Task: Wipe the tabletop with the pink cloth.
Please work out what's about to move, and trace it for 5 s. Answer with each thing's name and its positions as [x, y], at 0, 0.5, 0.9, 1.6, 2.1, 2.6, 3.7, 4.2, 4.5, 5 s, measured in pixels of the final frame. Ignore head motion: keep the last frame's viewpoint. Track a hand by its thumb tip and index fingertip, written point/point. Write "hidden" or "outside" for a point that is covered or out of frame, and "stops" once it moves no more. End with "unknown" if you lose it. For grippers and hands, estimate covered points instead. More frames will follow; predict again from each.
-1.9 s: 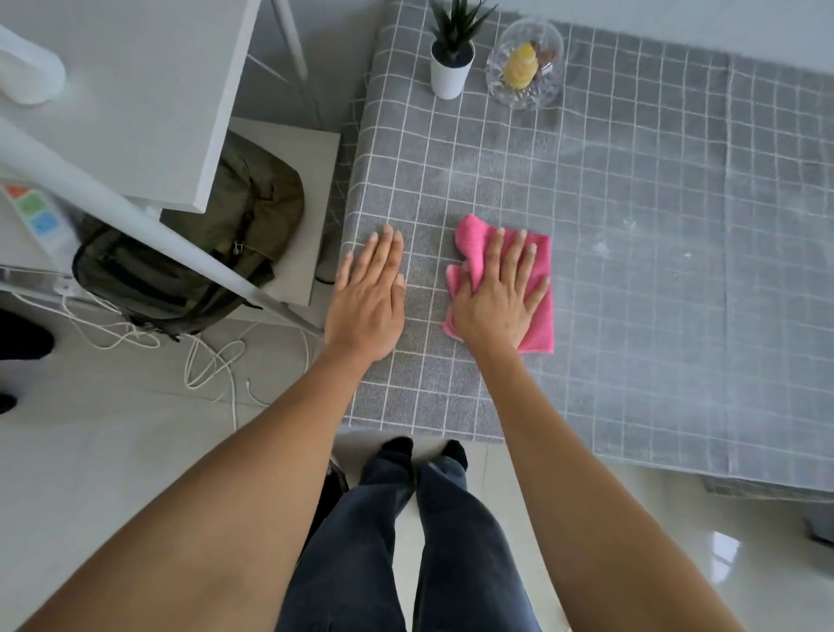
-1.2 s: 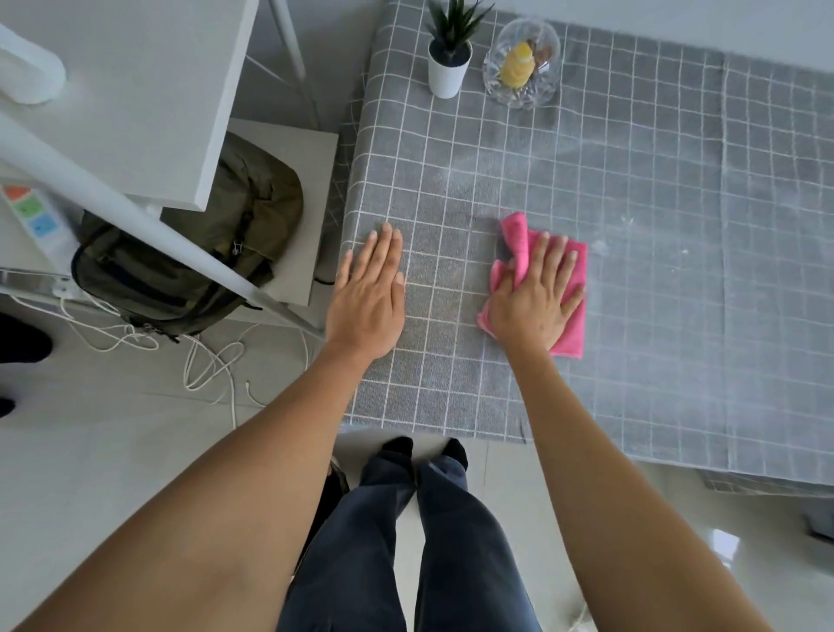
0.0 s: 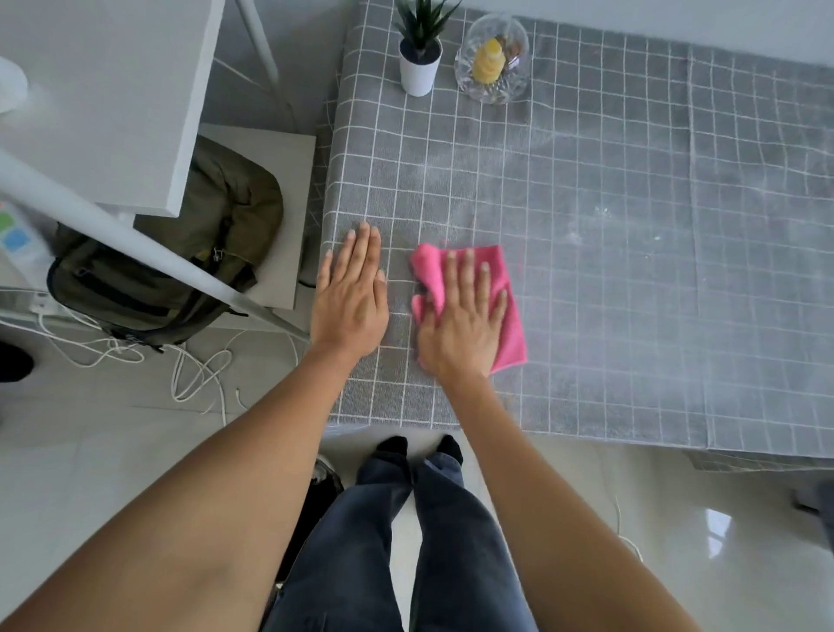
pink cloth: [468, 306] [564, 308] [564, 310] [673, 321] [676, 302] [674, 298] [581, 243] [638, 246] [581, 235] [619, 235]
left hand: [375, 273]/[368, 230] [374, 273]/[366, 229] [443, 264]/[436, 222] [507, 264]/[500, 225] [506, 265]/[501, 226] [496, 224]/[487, 189] [491, 219]/[485, 183] stops
right hand: [426, 292]/[458, 253] [533, 298]/[558, 255] [531, 299]/[559, 258] [643, 293]/[687, 271] [639, 289]/[665, 251] [647, 268]/[689, 247] [548, 235]/[563, 195] [613, 224]/[651, 195] [544, 231]/[560, 190] [590, 214]/[627, 184]

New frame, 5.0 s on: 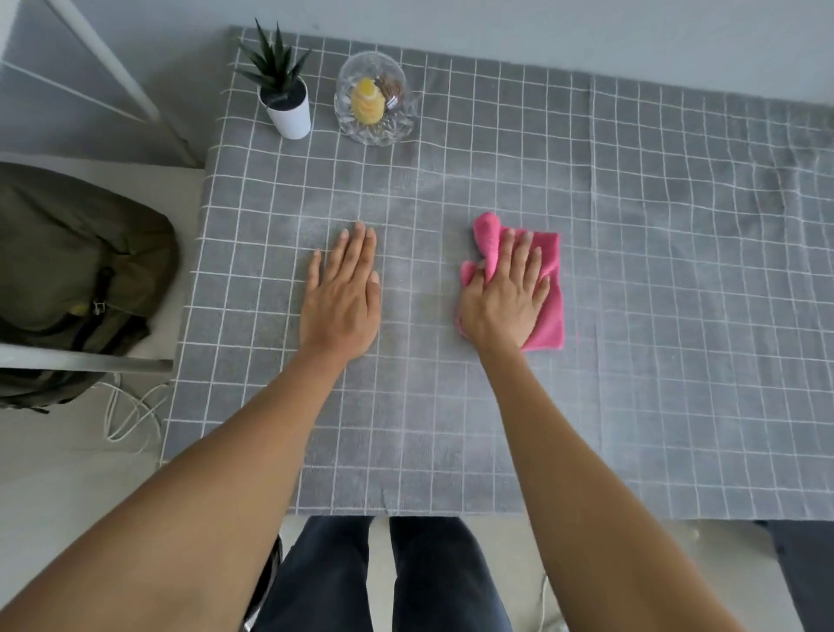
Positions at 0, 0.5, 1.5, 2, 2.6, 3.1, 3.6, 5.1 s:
pink cloth: [513, 284] [576, 296] [512, 283] [569, 295] [426, 245] [427, 226] [470, 208] [480, 212]
left hand: [369, 273]/[363, 230] [368, 272]/[365, 231] [369, 274]/[364, 232] [369, 274]/[365, 232] [335, 202]/[329, 163] [332, 203]/[326, 164] [330, 202]/[323, 161] [422, 197]/[420, 161]
right hand: [481, 263]/[520, 230] [547, 282]/[573, 241] [475, 266]/[512, 228] [535, 278]/[562, 239] [386, 245]/[399, 199] [388, 220]/[404, 174] [443, 192]/[459, 155] [448, 198]/[474, 159]

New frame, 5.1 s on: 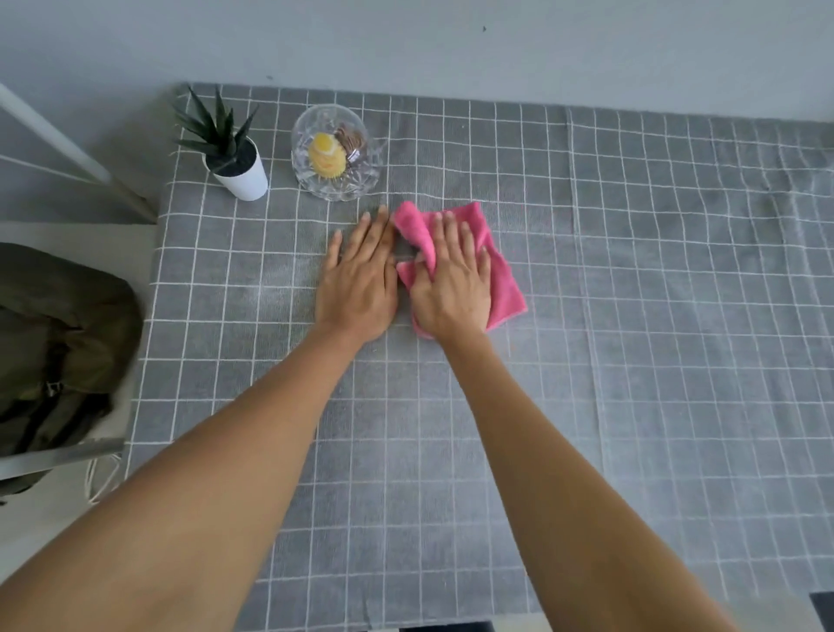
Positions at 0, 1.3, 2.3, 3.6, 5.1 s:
pink cloth: [457, 266] [514, 299] [632, 330] [678, 351] [556, 502]
left hand: [392, 256]/[388, 215] [388, 255]/[389, 212] [524, 313]/[512, 267] [521, 314]/[513, 268] [468, 462]/[460, 407]
right hand: [420, 254]/[447, 209] [468, 291]/[500, 247] [600, 321]/[612, 276] [645, 339]/[648, 295] [507, 511]/[527, 447]

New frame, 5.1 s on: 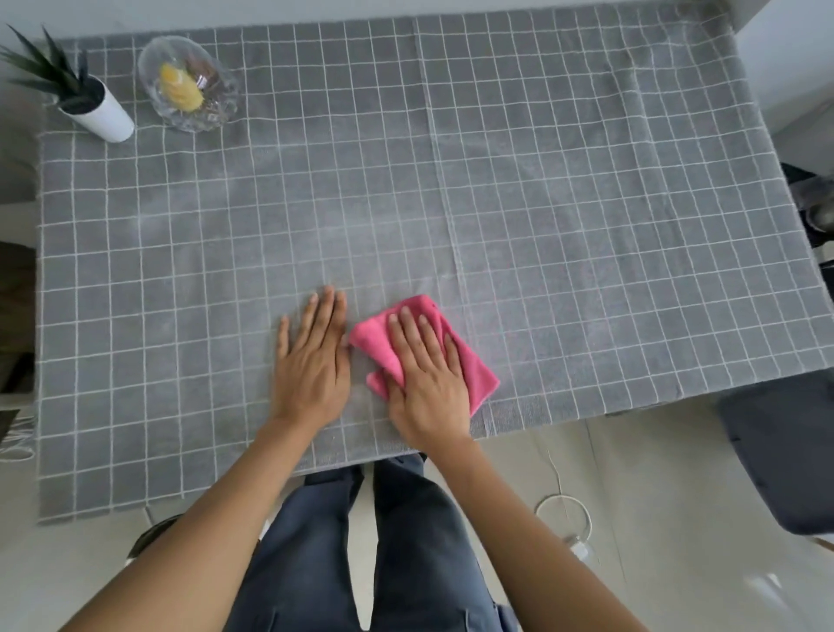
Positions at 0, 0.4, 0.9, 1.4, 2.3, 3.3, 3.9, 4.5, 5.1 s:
pink cloth: [424, 360] [572, 340] [483, 376] [539, 381] [495, 382] [460, 380] [442, 320] stops
left hand: [344, 338]/[336, 296] [339, 336]/[332, 293] [341, 337]/[335, 294] [289, 383]/[279, 338] [234, 402]/[226, 355] [237, 401]/[227, 355] [237, 401]/[228, 357] [254, 399]/[245, 349] [430, 383]/[418, 326]
right hand: [378, 371]/[398, 320] [540, 329]/[568, 289] [443, 379]/[464, 329] [508, 352]/[557, 335] [467, 362]/[500, 326] [423, 353]/[470, 322] [401, 305]/[449, 266] [442, 360]/[456, 316] [485, 359]/[484, 310]

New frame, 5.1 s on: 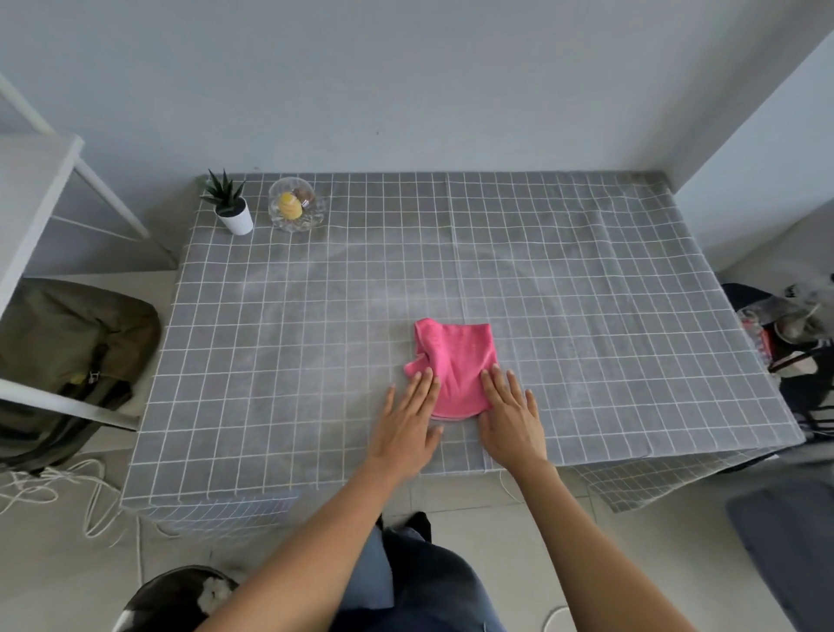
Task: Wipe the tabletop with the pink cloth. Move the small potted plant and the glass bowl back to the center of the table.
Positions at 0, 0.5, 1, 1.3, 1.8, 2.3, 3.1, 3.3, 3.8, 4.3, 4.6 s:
pink cloth: [453, 367] [455, 361] [489, 337] [582, 367] [664, 357] [655, 394] [645, 391] [646, 380] stops
left hand: [442, 419]/[436, 372] [438, 407]/[432, 365] [457, 379]/[464, 343] [560, 383]/[560, 343] [650, 359]/[647, 322] [664, 432]/[645, 394] [651, 392]/[625, 353] [653, 394]/[625, 355] [617, 358]/[588, 327] [484, 358]/[453, 327] [359, 393]/[331, 363]
right hand: [487, 406]/[488, 367] [498, 402]/[486, 363] [549, 369]/[530, 335] [650, 361]/[625, 328] [740, 360]/[716, 324] [718, 439]/[695, 394] [680, 382]/[672, 350] [682, 382]/[672, 350] [683, 346]/[678, 318] [563, 336]/[560, 303] [449, 368]/[450, 333]

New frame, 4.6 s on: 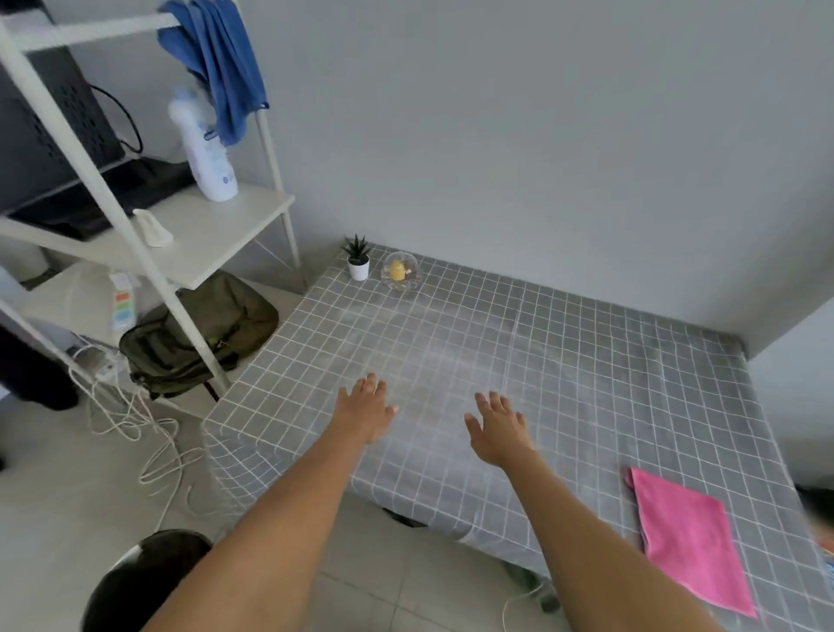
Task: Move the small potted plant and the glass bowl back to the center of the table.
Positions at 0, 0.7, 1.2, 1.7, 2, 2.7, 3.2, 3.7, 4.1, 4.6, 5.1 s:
small plant in white pot: [358, 261] [358, 261] [358, 261] [358, 261] [358, 261] [356, 259] [400, 277] [470, 320] [484, 332] [484, 325] [493, 327]
glass bowl with yellow item: [400, 270] [400, 270] [400, 270] [400, 270] [400, 270] [399, 271] [445, 300] [523, 352] [535, 359] [535, 344] [534, 351]
left hand: [393, 403]/[381, 376] [358, 352]/[344, 332] [356, 320]/[345, 304] [351, 275]/[337, 256] [368, 269]/[354, 253] [365, 261]/[353, 261] [398, 296]/[394, 258] [469, 339]/[461, 299] [488, 343]/[469, 316] [493, 338]/[477, 325] [499, 342]/[484, 320]
right hand: [469, 413]/[480, 390] [422, 359]/[430, 341] [418, 320]/[427, 305] [397, 276]/[418, 252] [384, 274]/[411, 250] [382, 283]/[412, 256] [424, 313]/[462, 284] [501, 365]/[541, 334] [514, 370]/[552, 342] [514, 354]/[555, 325] [514, 361]/[556, 335]

